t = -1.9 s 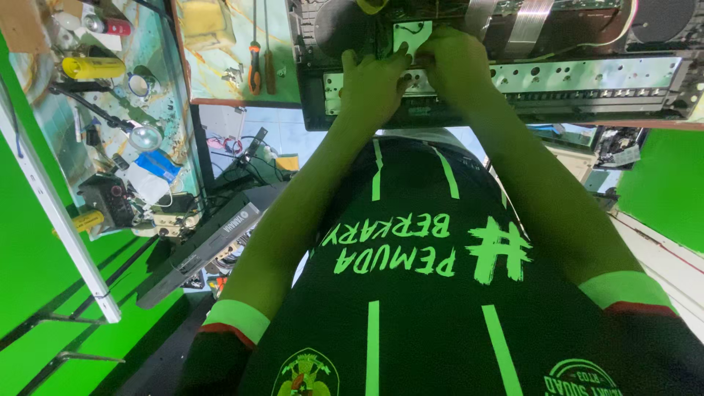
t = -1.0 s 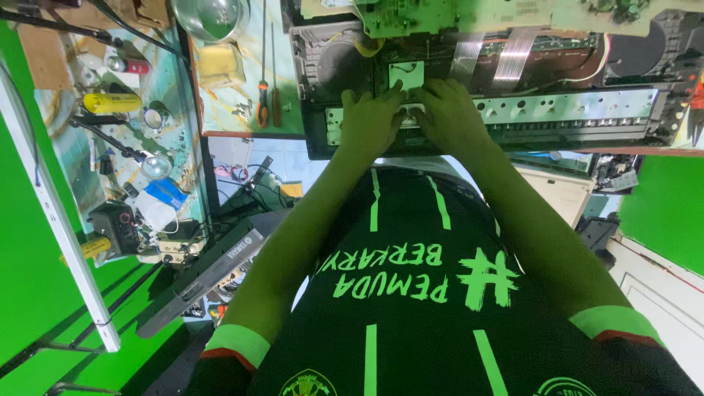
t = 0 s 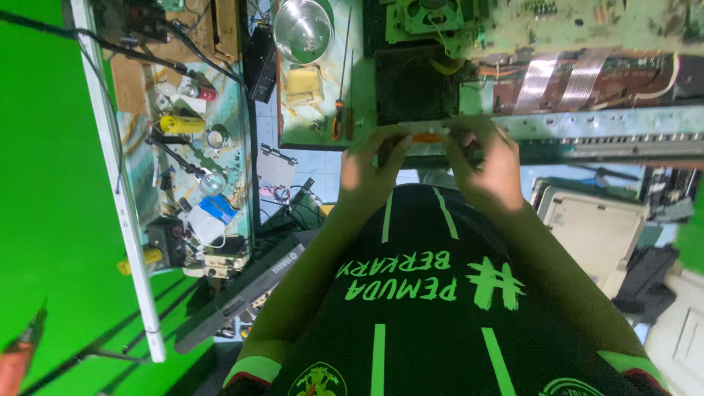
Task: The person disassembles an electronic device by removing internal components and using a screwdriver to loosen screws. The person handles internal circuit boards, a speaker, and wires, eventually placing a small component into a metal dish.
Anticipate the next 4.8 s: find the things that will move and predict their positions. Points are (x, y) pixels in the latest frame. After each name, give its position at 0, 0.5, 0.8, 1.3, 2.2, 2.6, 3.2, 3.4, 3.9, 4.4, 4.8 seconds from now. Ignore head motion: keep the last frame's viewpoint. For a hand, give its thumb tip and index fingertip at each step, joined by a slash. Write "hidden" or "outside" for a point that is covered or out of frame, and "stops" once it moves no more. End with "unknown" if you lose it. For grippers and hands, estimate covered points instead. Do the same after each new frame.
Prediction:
orange-handled screwdriver: (427, 137) (427, 137) (427, 137) hidden hidden (586, 115) (571, 96) (563, 88) (564, 124) (566, 120) (544, 121)
left hand: (407, 144)/(405, 136) (415, 170)/(417, 160) (433, 160)/(432, 148) (435, 138)/(436, 127) (441, 140)/(442, 126) (481, 154)/(483, 130) (471, 122)/(464, 102) (469, 116)/(459, 96) (464, 124)/(461, 108) stops
right hand: (450, 139)/(455, 134) (448, 169)/(454, 166) (483, 158)/(486, 154) (480, 138)/(476, 132) (491, 138)/(484, 126) (507, 134)/(513, 125) (490, 121)/(487, 116) (486, 113)/(488, 108) (484, 119)/(482, 113) stops

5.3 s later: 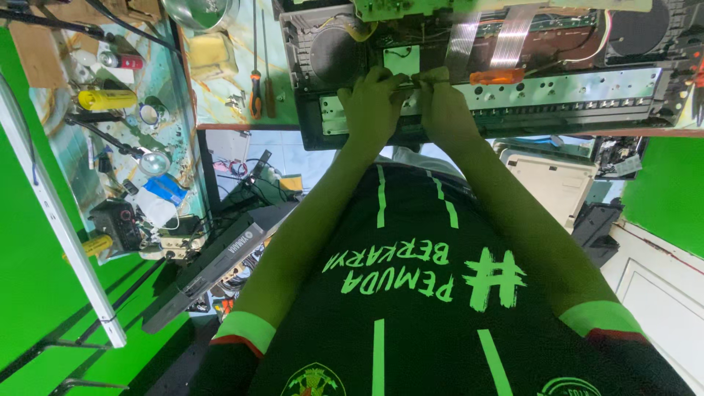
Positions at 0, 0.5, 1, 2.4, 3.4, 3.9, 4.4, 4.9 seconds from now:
orange-handled screwdriver: (484, 78) (489, 74) (488, 70) (432, 72) (422, 75) (422, 72) (427, 82) (425, 77)
left hand: (402, 94)/(403, 79) (405, 89)/(405, 76) (407, 88)/(406, 75) (434, 83)/(436, 58) (424, 85)/(432, 59) (413, 92)/(421, 64) (418, 97)/(423, 72) (412, 90)/(418, 62)
right hand: (423, 88)/(427, 81) (425, 86)/(426, 79) (426, 84)/(429, 72) (428, 84)/(425, 76) (429, 85)/(423, 56) (417, 89)/(413, 62) (410, 87)/(405, 58) (409, 88)/(413, 58)

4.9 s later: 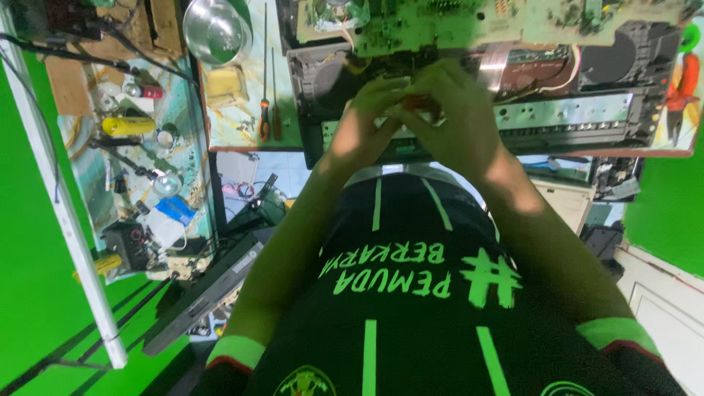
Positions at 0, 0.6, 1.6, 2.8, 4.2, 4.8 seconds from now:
orange-handled screwdriver: (416, 102) hidden hidden (409, 99) (405, 113) (375, 100)
left hand: (406, 114)/(410, 90) (410, 113)/(416, 104) (407, 114)/(415, 100) (406, 106)/(414, 98) (408, 121)/(412, 104) (377, 103)/(382, 94)
right hand: (400, 111)/(403, 85) (415, 109)/(394, 94) (411, 111)/(400, 88) (413, 110)/(404, 81) (404, 118)/(394, 97) (409, 124)/(414, 101)

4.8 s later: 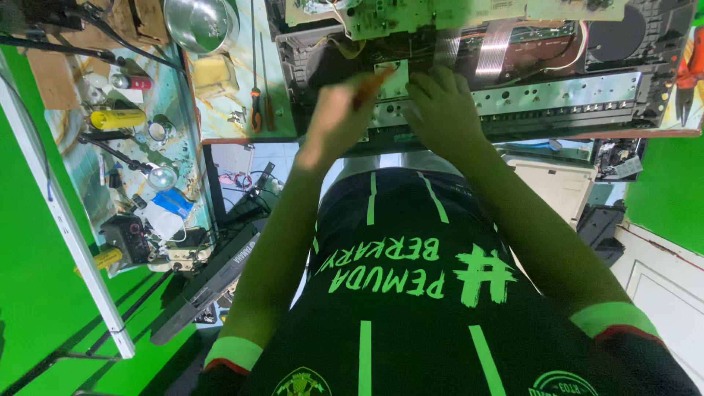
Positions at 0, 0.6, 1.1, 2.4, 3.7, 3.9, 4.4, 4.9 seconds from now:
orange-handled screwdriver: (372, 85) (389, 111) (389, 108) (397, 114) hidden hidden (467, 124) (467, 124)
short thin black wire: (390, 69) (390, 69) (390, 69) (390, 69) (428, 122) (424, 147) (415, 226) (497, 230)
left hand: (373, 89)/(379, 79) (380, 118)/(384, 96) (377, 115)/(381, 93) (399, 121)/(395, 104) (390, 137)/(388, 136) (379, 162)/(376, 134) (366, 212)/(364, 214) (427, 226)/(425, 206)
right hand: (407, 109)/(412, 85) (410, 115)/(410, 95) (410, 115)/(405, 89) (416, 119)/(408, 101) (465, 117)/(462, 116) (467, 141)/(463, 122) (466, 206)/(466, 205) (545, 237)/(551, 215)

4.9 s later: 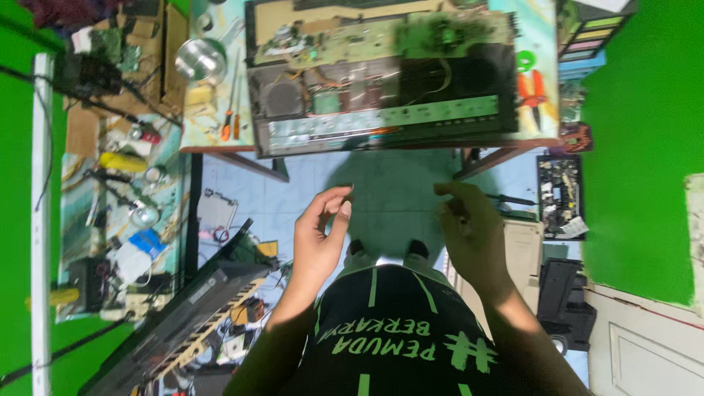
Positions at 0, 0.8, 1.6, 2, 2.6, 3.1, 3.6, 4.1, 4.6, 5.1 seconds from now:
short thin black wire: (394, 189) (444, 215) (306, 197) (303, 191) (346, 125) (390, 97) (386, 113) (382, 124) (381, 118) (376, 112)
left hand: (349, 209)/(348, 191) (379, 216)/(379, 216) (254, 219)/(256, 216) (263, 207)/(266, 201) (303, 145)/(303, 143) (344, 120)/(343, 119) (358, 158)/(352, 137) (360, 132)/(356, 129) (360, 126)/(354, 124) (342, 123)/(345, 137)
right hand: (443, 208)/(444, 187) (503, 200)/(495, 200) (362, 173)/(365, 168) (356, 181)/(355, 180) (399, 122)/(401, 119) (443, 101)/(441, 99) (405, 147)/(413, 124) (405, 124)/(409, 118) (403, 121)/(406, 119) (415, 112)/(419, 116)

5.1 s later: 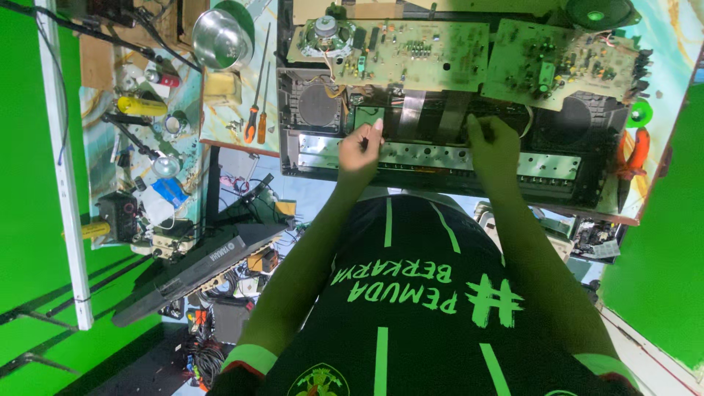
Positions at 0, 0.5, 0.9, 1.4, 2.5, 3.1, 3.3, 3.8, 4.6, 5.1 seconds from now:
short thin black wire: (425, 119) (431, 143) (444, 144) (429, 142) (364, 111) (284, 60) (278, 27) hidden hidden hidden
small round metal cup: outside outside outside outside outside outside outside (264, 3) outside hidden
left hand: (382, 124)/(382, 138) (388, 145)/(389, 147) (398, 146)/(398, 146) (385, 141)/(385, 136) (324, 124)/(327, 114) (252, 70)/(252, 58) (260, 43)/(259, 33) (281, 27)/(281, 11) (289, 13)/outside (288, 5)/outside
right hand: (470, 122)/(473, 124) (477, 137)/(474, 141) (491, 147)/(488, 147) (474, 133)/(471, 128) (407, 112)/(409, 109) (316, 63)/(320, 73) (302, 33)/(302, 26) outside (291, 19)/(298, 4) (315, 22)/outside

